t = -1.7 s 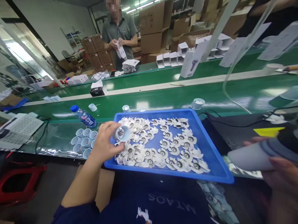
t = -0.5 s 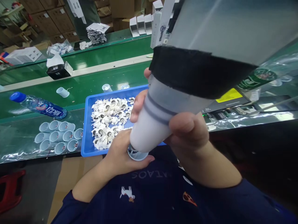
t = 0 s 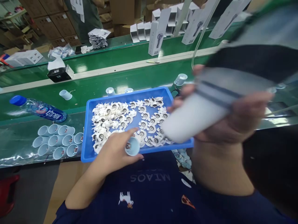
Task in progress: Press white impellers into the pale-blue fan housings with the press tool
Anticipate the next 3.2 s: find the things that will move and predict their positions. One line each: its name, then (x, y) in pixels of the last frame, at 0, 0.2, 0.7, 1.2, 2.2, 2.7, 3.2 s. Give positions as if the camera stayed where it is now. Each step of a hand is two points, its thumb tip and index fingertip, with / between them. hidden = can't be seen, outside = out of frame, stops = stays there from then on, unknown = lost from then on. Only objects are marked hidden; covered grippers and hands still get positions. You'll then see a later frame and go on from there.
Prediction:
white press tool with green cap: (237, 84) (251, 104) (232, 91) stops
pale-blue fan housing: (132, 146) (105, 136) (107, 136) (101, 131) (128, 148) (129, 143) (134, 144)
white impeller: hidden hidden hidden hidden (144, 140) (134, 143) (134, 144)
left hand: (138, 154)/(136, 130) (117, 138)/(112, 129) (116, 138)/(110, 129) (109, 134)/(99, 124) (129, 150)/(132, 135) (133, 146)/(131, 133) (133, 143)/(132, 130)
right hand: (249, 98)/(197, 76) (238, 104)/(236, 95) (140, 142)/(137, 140) (140, 142)/(141, 140) (149, 144)/(141, 135) (138, 145)/(133, 139) (139, 146)/(141, 145)

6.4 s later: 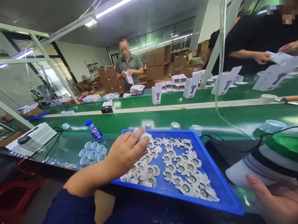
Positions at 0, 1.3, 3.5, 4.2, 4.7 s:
white press tool with green cap: hidden outside (239, 175) (272, 169) (285, 164)
pale-blue fan housing: (142, 135) (183, 195) (181, 199) (158, 172) (126, 157)
left hand: (147, 149)/(147, 138) (189, 213)/(189, 186) (196, 223)/(194, 190) (162, 185)/(158, 159) (130, 162)/(127, 150)

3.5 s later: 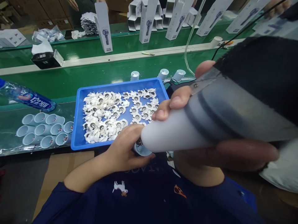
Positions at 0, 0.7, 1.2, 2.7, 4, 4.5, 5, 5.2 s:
white press tool with green cap: (237, 103) (244, 88) (230, 87) (230, 87) hidden (235, 41) (233, 71) (229, 76)
pale-blue fan housing: (142, 147) (121, 125) (82, 120) (96, 122) (97, 74) stops
pale-blue fan housing: hidden hidden hidden hidden (55, 114) (136, 146) (142, 156) (144, 155)
left hand: (153, 155)/(154, 133) (128, 135)/(123, 114) (94, 125)/(88, 114) (120, 129)/(114, 116) (62, 121)/(56, 110) (143, 155)/(142, 130) (155, 158)/(144, 146) (155, 157)/(144, 146)

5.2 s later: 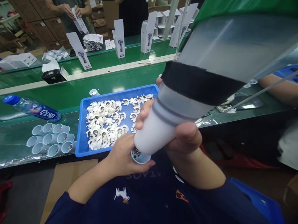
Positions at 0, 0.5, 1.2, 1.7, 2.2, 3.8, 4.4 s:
white press tool with green cap: (198, 84) (202, 75) (205, 81) (205, 81) (205, 81) (215, 101) (175, 81)
pale-blue fan housing: (140, 156) (140, 148) (92, 132) (106, 133) (120, 136) (103, 89) (103, 89)
pale-blue fan housing: hidden hidden hidden hidden hidden (46, 124) (134, 153)
left hand: (155, 159)/(144, 149) (148, 154)/(142, 138) (103, 132)/(96, 126) (113, 140)/(107, 125) (130, 142)/(126, 128) (55, 125)/(31, 118) (146, 156)/(137, 146)
right hand: (186, 127)/(149, 115) (202, 113)/(162, 105) (160, 118)/(159, 123) (148, 120)/(144, 117) (127, 139)/(125, 137) (201, 104)/(220, 97) (187, 111)/(142, 107)

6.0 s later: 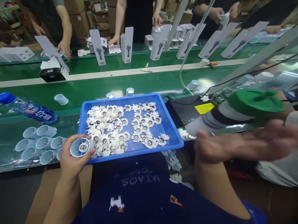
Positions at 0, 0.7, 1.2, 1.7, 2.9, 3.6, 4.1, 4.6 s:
white press tool with green cap: (230, 114) (230, 114) (230, 114) (230, 114) (228, 121) hidden hidden hidden
pale-blue fan housing: (81, 147) (98, 149) (121, 151) (127, 156) (105, 95) stops
pale-blue fan housing: (61, 99) (61, 99) (61, 99) (61, 99) (76, 96) (172, 164) hidden hidden
white impeller: hidden hidden (138, 140) (127, 151) hidden hidden hidden hidden
left hand: (94, 147)/(83, 137) (111, 149)/(101, 136) (127, 155)/(122, 135) (128, 154)/(124, 137) (80, 98)/(76, 93) (149, 166)/(146, 138) (156, 166)/(147, 154) (154, 167)/(145, 146)
right hand: (190, 129)/(186, 120) (142, 136)/(138, 135) (140, 140)/(134, 136) (128, 151)/(127, 149) (202, 122)/(207, 108) (279, 105)/(189, 90) (238, 135)/(178, 120) (198, 197)/(168, 137)

